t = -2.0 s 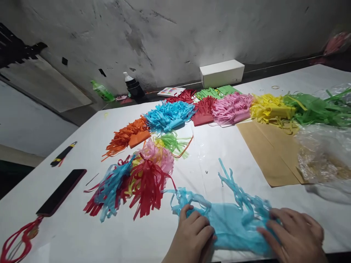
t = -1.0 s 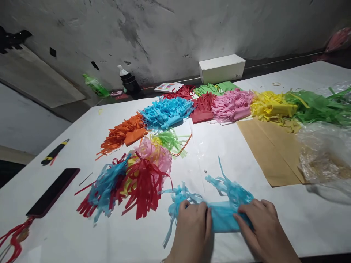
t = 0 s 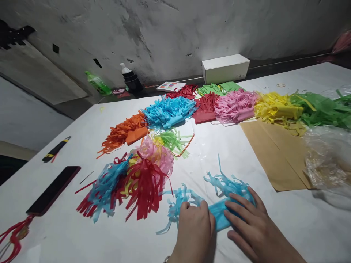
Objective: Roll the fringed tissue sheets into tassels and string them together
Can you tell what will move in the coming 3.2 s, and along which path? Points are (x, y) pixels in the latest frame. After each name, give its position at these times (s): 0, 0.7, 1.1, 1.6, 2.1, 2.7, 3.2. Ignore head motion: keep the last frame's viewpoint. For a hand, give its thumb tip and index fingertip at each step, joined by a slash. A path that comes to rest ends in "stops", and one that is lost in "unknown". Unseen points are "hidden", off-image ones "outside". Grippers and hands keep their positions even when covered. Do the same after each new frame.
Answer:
light blue fringed tissue sheet: (220, 213) (227, 225) (223, 221) (222, 225) (229, 228) (225, 232) (231, 231)
left hand: (202, 211)/(206, 218) (216, 240)/(221, 237) (209, 218)/(211, 223) (218, 229)/(224, 232) (211, 227)/(216, 234) (218, 232)/(223, 238) (216, 231)/(219, 238)
right hand: (225, 228)/(223, 217) (244, 235)/(236, 231) (239, 209)/(237, 211) (229, 231)/(225, 231) (249, 226)/(244, 229) (236, 238)/(227, 237) (252, 231)/(246, 235)

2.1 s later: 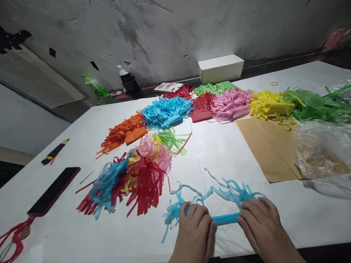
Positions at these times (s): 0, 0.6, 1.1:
left hand: (208, 218)/(214, 224) (215, 223)/(220, 228) (213, 221)/(216, 228)
right hand: (244, 215)/(240, 219) (232, 226)/(223, 227) (247, 219)/(241, 224)

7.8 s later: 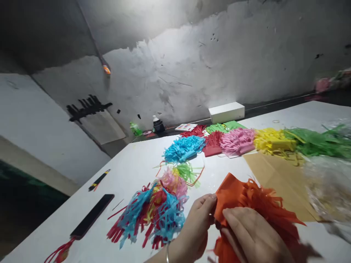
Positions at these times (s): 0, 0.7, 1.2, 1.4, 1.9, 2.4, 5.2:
stack of orange fringed tissue sheets: (250, 212) (253, 229) (252, 231) (252, 230) (251, 231) (248, 232) (148, 167)
left hand: (220, 196)/(217, 209) (232, 216)/(236, 219) (233, 215)/(236, 217) (232, 215)/(235, 217) (235, 219)/(237, 216) (222, 217)/(234, 205) (163, 173)/(166, 167)
right hand: (235, 237)/(223, 219) (244, 216)/(238, 219) (249, 215)/(244, 221) (248, 214)/(247, 226) (244, 212)/(237, 216) (253, 207)/(244, 197) unknown

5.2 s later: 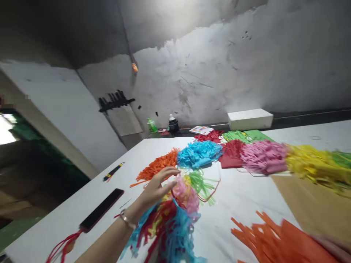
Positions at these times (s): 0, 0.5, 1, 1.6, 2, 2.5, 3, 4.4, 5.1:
left hand: (179, 182)/(182, 175) (317, 259)/(299, 230) outside outside outside outside outside outside outside

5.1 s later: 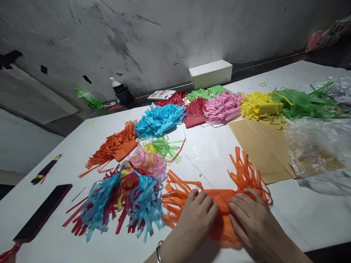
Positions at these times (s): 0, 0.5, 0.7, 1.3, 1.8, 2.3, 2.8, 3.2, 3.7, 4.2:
single orange fringed tissue sheet: (222, 210) (221, 212) (221, 209) (218, 209) (220, 214) (221, 215) (219, 213) (216, 217) (222, 215) (223, 216)
left hand: (215, 212)/(215, 212) (205, 208)/(209, 212) (202, 198)/(204, 206) (207, 199)/(211, 197) (209, 211)/(211, 214) (205, 210)/(208, 216) (202, 207)/(207, 210) (212, 212)/(215, 215) (206, 211)/(213, 216) (218, 212)/(215, 219)
right hand: (233, 212)/(226, 212) (240, 206)/(235, 210) (235, 194)/(236, 204) (230, 206)/(228, 216) (240, 213)/(228, 210) (242, 207)/(234, 210) (236, 207)/(226, 206) (225, 211)/(220, 217) (245, 210)/(235, 215) (237, 213)/(230, 217)

